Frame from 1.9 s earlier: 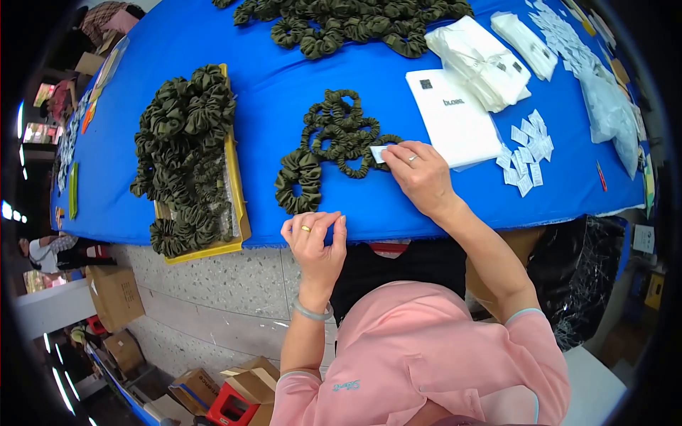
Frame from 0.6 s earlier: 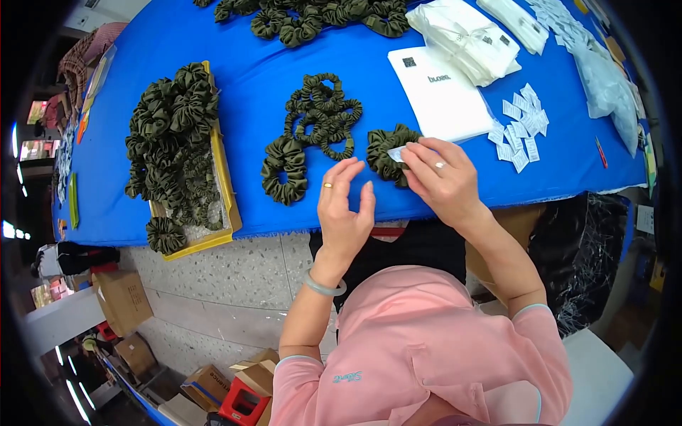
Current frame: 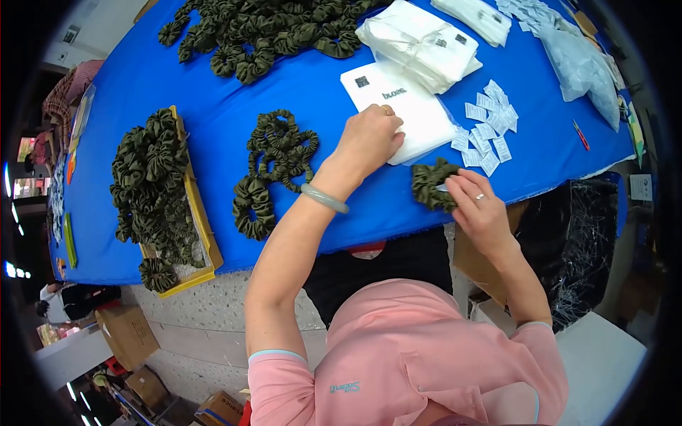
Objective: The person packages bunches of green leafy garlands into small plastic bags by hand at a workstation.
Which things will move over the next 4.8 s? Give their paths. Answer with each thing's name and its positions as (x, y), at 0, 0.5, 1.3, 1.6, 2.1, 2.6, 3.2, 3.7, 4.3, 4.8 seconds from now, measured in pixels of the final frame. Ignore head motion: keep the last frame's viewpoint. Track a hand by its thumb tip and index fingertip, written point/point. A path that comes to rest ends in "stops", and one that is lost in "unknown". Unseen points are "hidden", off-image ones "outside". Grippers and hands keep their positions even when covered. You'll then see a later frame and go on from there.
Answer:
large olive green scrunchie: (435, 183) (441, 149) (421, 164) (425, 155) (385, 216) (400, 182) (332, 166) (355, 151) (359, 160) (359, 170)
frosted plastic bag: (400, 112) (400, 114) (398, 109) (399, 113) (374, 161) (355, 144) (330, 160) (355, 159) (356, 169) (358, 179)
small white desiccant packet: (442, 187) (458, 152) (434, 163) (441, 155) (395, 226) hidden hidden hidden hidden hidden
left hand: (391, 131)/(391, 129) (396, 123)/(394, 122) (385, 126)/(382, 125) (385, 127)/(381, 129) (362, 193)/(362, 191) (368, 196)/(371, 190) (345, 227)/(339, 220) (338, 183)/(326, 176) (352, 216)/(351, 226) (359, 231)/(365, 244)
right hand: (455, 207)/(445, 184) (467, 173)/(462, 151) (451, 175)/(439, 163) (458, 171)/(447, 157) (415, 225)/(407, 220) (398, 205)/(389, 195) (357, 185)/(348, 176) (388, 200)/(388, 180) (392, 179)/(394, 155) (375, 232)/(370, 230)

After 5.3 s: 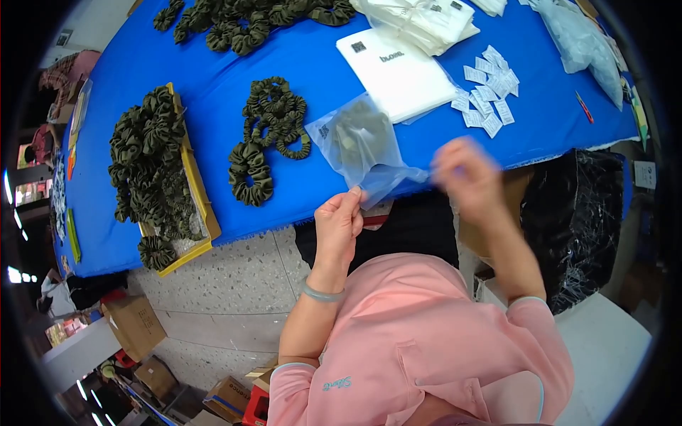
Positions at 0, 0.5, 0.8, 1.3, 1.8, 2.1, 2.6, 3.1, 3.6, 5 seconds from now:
large olive green scrunchie: (358, 135) (372, 137) (377, 142) (381, 144) (375, 148) (428, 142) (560, 102) (538, 120) (544, 118) (551, 125)
large olive green scrunchie: (250, 174) (250, 174) (250, 174) (250, 174) (250, 174) (250, 174) (250, 174) (250, 174) (250, 174) (243, 197)
frosted plastic bag: (360, 147) (372, 152) (373, 149) (377, 150) (372, 153) (425, 145) (561, 103) (538, 120) (543, 118) (551, 125)
left hand: (354, 188)/(364, 200) (344, 188)/(343, 178) (361, 191)/(360, 189) (355, 186)/(353, 191) (358, 169)/(347, 160) (393, 164)/(392, 155) (297, 177)/(295, 172) (357, 159)/(355, 149) (542, 156)/(543, 115) (261, 214)/(244, 212)
right hand: (449, 175)/(455, 175) (478, 154)/(468, 144) (418, 169)/(418, 171) (415, 159)/(416, 158) (411, 149)/(411, 150) (475, 137)/(472, 136) (552, 107)/(562, 101) (561, 138)/(560, 134) (547, 139)/(566, 130) (291, 147)/(277, 134)

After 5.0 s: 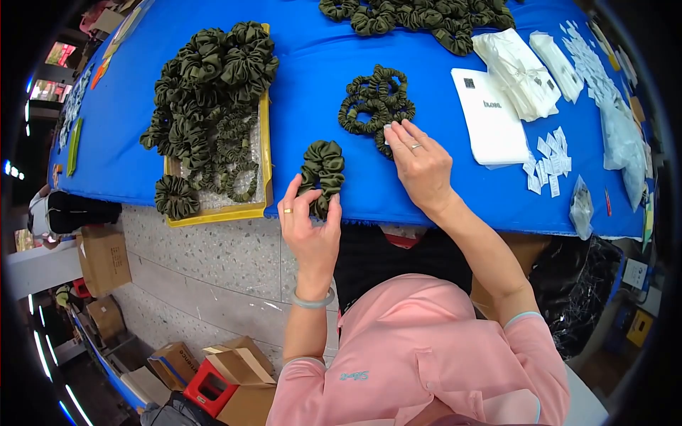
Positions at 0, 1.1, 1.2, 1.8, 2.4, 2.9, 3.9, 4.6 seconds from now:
large olive green scrunchie: (323, 175) (435, 176) (474, 190) (510, 170) (474, 200) (467, 194) (444, 152) (428, 137)
thin olive green scrunchie: (389, 142) (436, 172) hidden hidden hidden hidden hidden hidden
frosted plastic bag: (489, 117) (489, 117) (489, 117) (501, 123) (466, 145) (465, 123) (431, 118) (427, 143)
small white desiccant packet: hidden (435, 178) (482, 189) (524, 169) (484, 202) hidden hidden (431, 142)
left hand: (337, 200)/(323, 192) (446, 121)/(453, 111) (474, 122)/(476, 117) (493, 128)/(492, 130) (456, 176)/(460, 173) (460, 171)/(468, 166) (430, 175)/(427, 178) (432, 158)/(427, 137)
right hand: (394, 147)/(392, 129) (448, 196)/(441, 180) (483, 207)/(482, 192) (522, 189)/(526, 168) (485, 217)/(479, 200) (482, 188)/(476, 171) (461, 158)/(461, 140) (461, 186)/(464, 172)

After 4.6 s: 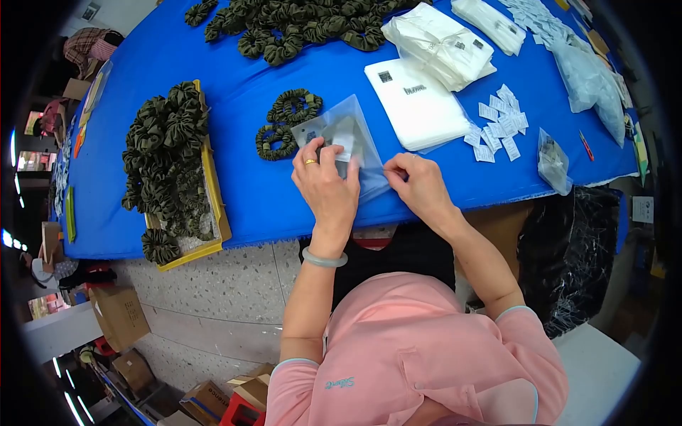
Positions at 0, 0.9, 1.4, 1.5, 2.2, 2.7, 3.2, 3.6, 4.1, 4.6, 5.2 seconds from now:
large olive green scrunchie: (341, 144) (376, 153) (381, 156) (389, 152) (393, 164) (404, 178) (406, 176) (404, 174) (405, 179) (402, 182) (475, 170)
frosted plastic bag: (343, 149) (377, 162) (386, 169) (396, 172) (392, 177) (402, 189) (407, 186) (401, 179) (402, 181) (397, 182) (474, 172)
small white desiccant packet: (344, 148) (385, 151) (387, 153) (393, 152) (395, 165) (410, 177) (414, 177) (410, 176) (411, 186) (408, 187) (478, 177)
left hand: (353, 162)/(336, 145) (372, 206)/(376, 222) (378, 207)/(382, 221) (380, 209)/(385, 221) (345, 213)/(353, 186) (381, 221)/(392, 206) (396, 224)/(399, 221) (389, 211)/(390, 205) (379, 204)/(379, 210) (373, 203)/(368, 207) (416, 217)/(405, 183)
right hand: (392, 180)/(391, 166) (392, 210)/(391, 207) (453, 203)/(458, 204) (551, 188)/(551, 186) (435, 202)/(424, 198) (433, 205)/(432, 199) (443, 200)/(440, 194) (440, 194)/(437, 194) (438, 188)/(440, 193) (438, 187)/(441, 184) (512, 158)/(507, 152)

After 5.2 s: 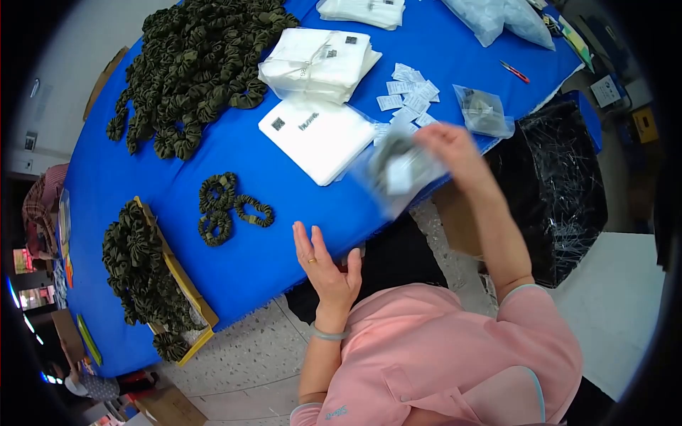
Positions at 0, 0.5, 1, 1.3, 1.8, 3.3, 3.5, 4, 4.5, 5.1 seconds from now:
large olive green scrunchie: (396, 168) (491, 79) stops
large olive green scrunchie: hidden hidden hidden hidden hidden (267, 234) (269, 232) (285, 232) (407, 138) (328, 146)
thin olive green scrunchie: (254, 211) (254, 211) (244, 207) (272, 229) (272, 229) (284, 189) (267, 230) hidden hidden hidden
frosted plastic bag: (396, 170) (491, 79) stops
left hand: (352, 245)/(320, 225) (343, 242)/(334, 227) (308, 264)/(302, 255) (270, 261)/(262, 255) (174, 297)/(178, 306) (270, 261)/(243, 246) (271, 258)/(248, 244) (247, 207)/(241, 195) (318, 152)/(316, 150) (303, 141)/(304, 136)
right hand: (424, 139)/(417, 135) (431, 69)/(430, 67) (251, 217)/(251, 210) (241, 215)/(243, 209) (229, 231)/(230, 229) (287, 216)/(272, 210) (284, 244)/(261, 240) (310, 239)/(284, 230) (419, 162)/(411, 131) (354, 164)/(333, 147)

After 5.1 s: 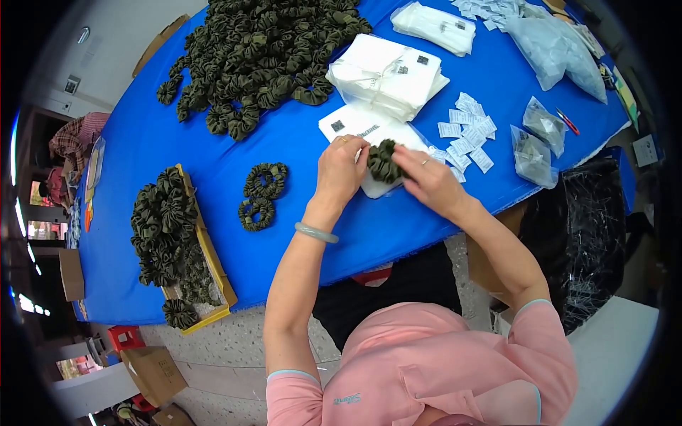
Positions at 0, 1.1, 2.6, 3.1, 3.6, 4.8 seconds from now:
large olive green scrunchie: (386, 161) (350, 185) (324, 209) (325, 211) (335, 209) (349, 225)
frosted plastic bag: (371, 147) (346, 179) (327, 217) (328, 217) (343, 226) (349, 231)
left hand: (362, 151)/(364, 146) (354, 218)/(358, 215) (335, 263)/(347, 276) (328, 261)/(343, 277) (333, 263)/(344, 272) (330, 258)/(331, 268)
right hand: (406, 184)/(391, 164) (367, 207)/(362, 189) (349, 270)/(346, 268) (347, 272)/(344, 271) (564, 184)/(564, 180) (387, 229)/(392, 231)

